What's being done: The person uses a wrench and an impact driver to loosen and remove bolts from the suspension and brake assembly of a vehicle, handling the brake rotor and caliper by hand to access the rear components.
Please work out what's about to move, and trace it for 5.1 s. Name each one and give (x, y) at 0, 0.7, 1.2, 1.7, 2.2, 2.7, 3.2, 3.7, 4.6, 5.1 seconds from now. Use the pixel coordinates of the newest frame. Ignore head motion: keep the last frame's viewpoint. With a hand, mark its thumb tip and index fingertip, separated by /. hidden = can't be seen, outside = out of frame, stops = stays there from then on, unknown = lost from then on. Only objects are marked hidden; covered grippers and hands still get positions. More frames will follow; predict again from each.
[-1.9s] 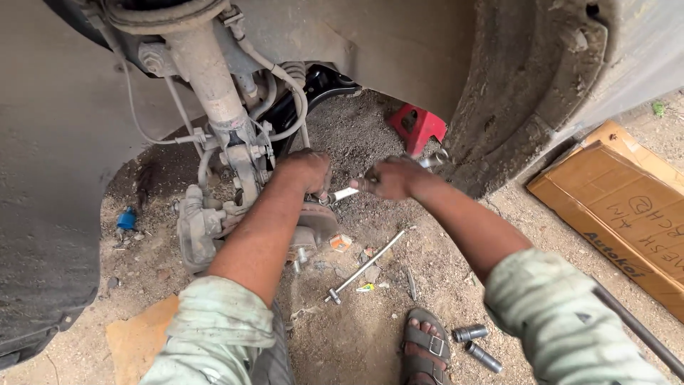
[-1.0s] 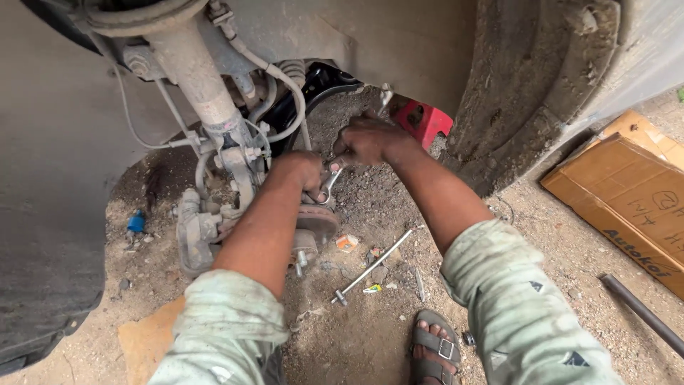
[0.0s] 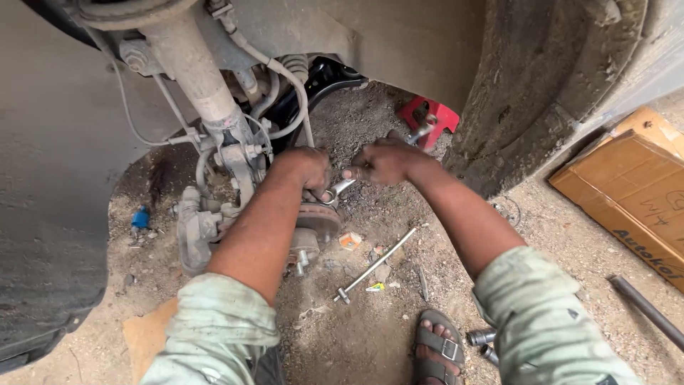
silver ring wrench: (379, 159) (339, 144) (387, 238) (368, 147) (379, 250) (384, 161) (397, 185) (387, 165) (411, 207) (357, 142)
right hand: (343, 178)/(363, 182) (331, 173)/(332, 157) (350, 211)/(362, 218) (334, 176)/(352, 172) (353, 227)/(362, 231) (346, 174)/(370, 173) (345, 187)/(363, 191) (347, 179)/(373, 182) (365, 199)/(387, 211) (335, 169)/(351, 162)

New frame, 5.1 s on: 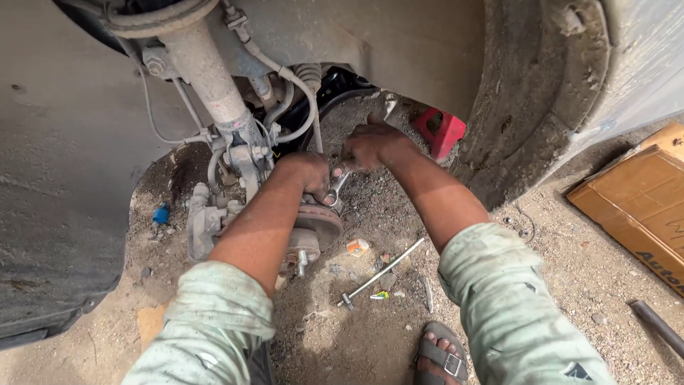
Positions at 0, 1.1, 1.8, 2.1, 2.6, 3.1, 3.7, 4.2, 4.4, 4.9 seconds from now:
silver ring wrench: (361, 149) (369, 157) (384, 164) (361, 150) (400, 212) (368, 146) (405, 191) (362, 139) (369, 156) (356, 143)
left hand: (324, 206)/(320, 193) (325, 204)/(323, 193) (325, 201)/(324, 173) (320, 202)/(319, 191) (324, 195)/(327, 175) (327, 198)/(323, 192) (329, 190)/(330, 174) (327, 203)/(328, 191) stops
right hand: (338, 173)/(355, 167) (340, 177)/(359, 173) (342, 180)/(365, 184) (337, 173)/(357, 168) (351, 197)/(372, 213) (340, 170)/(354, 166) (361, 185)/(387, 200) (340, 166)/(356, 158) (344, 169)/(360, 165) (341, 167)/(343, 153)

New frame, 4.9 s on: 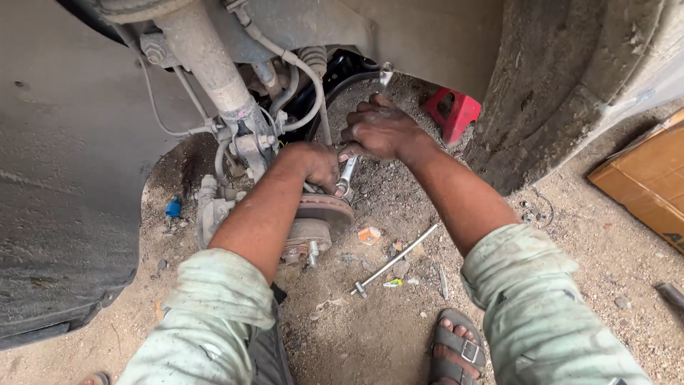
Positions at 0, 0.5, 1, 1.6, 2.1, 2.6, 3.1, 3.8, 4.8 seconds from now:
silver ring wrench: (363, 133) (347, 138) (352, 129) (395, 227) (365, 135) (393, 229) (373, 132) (374, 136) (381, 130)
left hand: (337, 198)/(330, 184) (342, 196)/(329, 191) (332, 201)/(327, 186) (332, 192)/(335, 182) (332, 198)/(329, 184) (334, 190)/(341, 184) (334, 194)/(336, 187) (327, 195)/(328, 185) (341, 183)/(334, 182)
right hand: (348, 158)/(350, 144) (339, 152)/(334, 141) (326, 146)/(330, 138) (365, 211)/(378, 218) (346, 158)/(360, 151) (361, 209)/(374, 213) (349, 162)/(368, 150) (338, 152)/(356, 152) (354, 147)/(380, 146)

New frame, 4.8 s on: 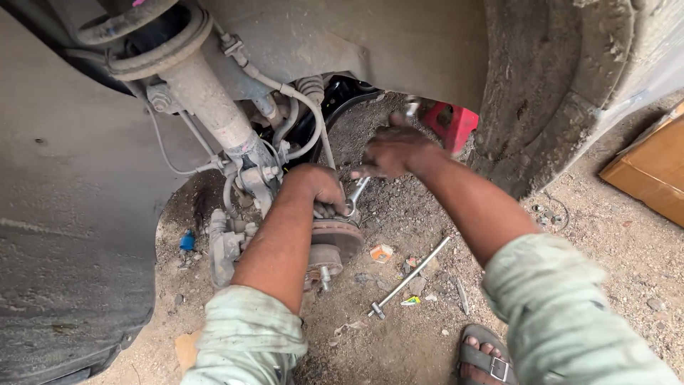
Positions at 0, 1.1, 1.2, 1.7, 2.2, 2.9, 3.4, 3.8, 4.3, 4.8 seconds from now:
silver ring wrench: (381, 157) (367, 159) (400, 163) (421, 186) (396, 162) (412, 177) (425, 243) (426, 220) (401, 177) (407, 179)
right hand: (355, 177)/(381, 172) (348, 173)/(369, 175) (359, 176)/(390, 184) (373, 194)/(405, 202) (364, 182)/(384, 181) (410, 191)/(426, 180) (435, 253)/(449, 255) (416, 219)/(465, 239) (388, 167)/(422, 165) (393, 169)/(424, 177)

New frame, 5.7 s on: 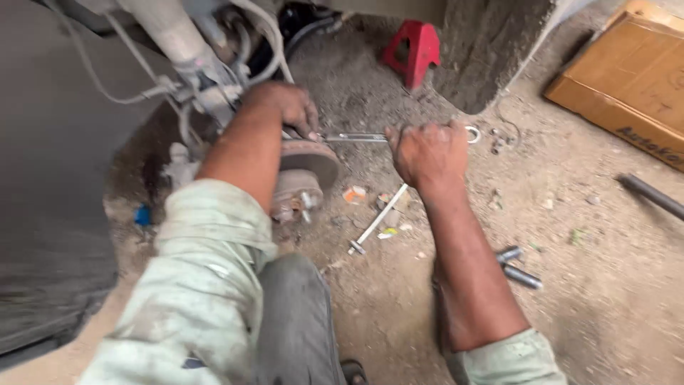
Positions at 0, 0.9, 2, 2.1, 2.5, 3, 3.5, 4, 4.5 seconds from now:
silver ring wrench: (395, 137) (370, 105) (356, 103) (373, 94) (364, 113) (381, 113) (390, 136) (387, 137) (392, 139)
left hand: (307, 146)/(313, 140) (313, 148)/(314, 143) (309, 150)/(311, 146) (307, 158)/(309, 152) (311, 162)/(313, 157) (312, 156)/(316, 151) (303, 161)/(316, 152) (306, 165)/(317, 157) (311, 161)/(321, 157)
right hand: (386, 129)/(411, 147) (361, 90)/(397, 94) (358, 81)/(369, 77) (360, 89)/(370, 87) (362, 98)/(376, 100) (377, 94)/(392, 100) (377, 115)/(399, 120) (380, 120)/(403, 135) (384, 123)/(409, 148)

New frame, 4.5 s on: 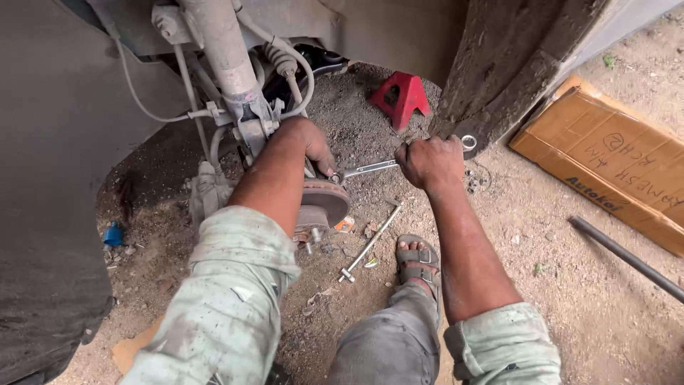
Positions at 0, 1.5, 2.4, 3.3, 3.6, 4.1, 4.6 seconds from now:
silver ring wrench: (402, 160) (409, 173) (405, 175) (449, 268) (449, 268) (449, 268) hidden
small metal cotter pin: hidden hidden hidden hidden hidden (465, 176) (331, 182)
brake rotor and hub assembly: (309, 203) (309, 203) (309, 203) (309, 203) (309, 203) (266, 216) (274, 221)
left hand: (328, 175)/(334, 172) (327, 178)/(331, 174) (327, 180)/(337, 179) (269, 124)/(249, 110) unknown
right hand: (402, 146)/(421, 169) (384, 188)/(426, 191) (388, 182)/(424, 185) (472, 249)/(474, 243) (474, 189)/(474, 184) (466, 173)/(468, 175) (335, 176)/(329, 174)

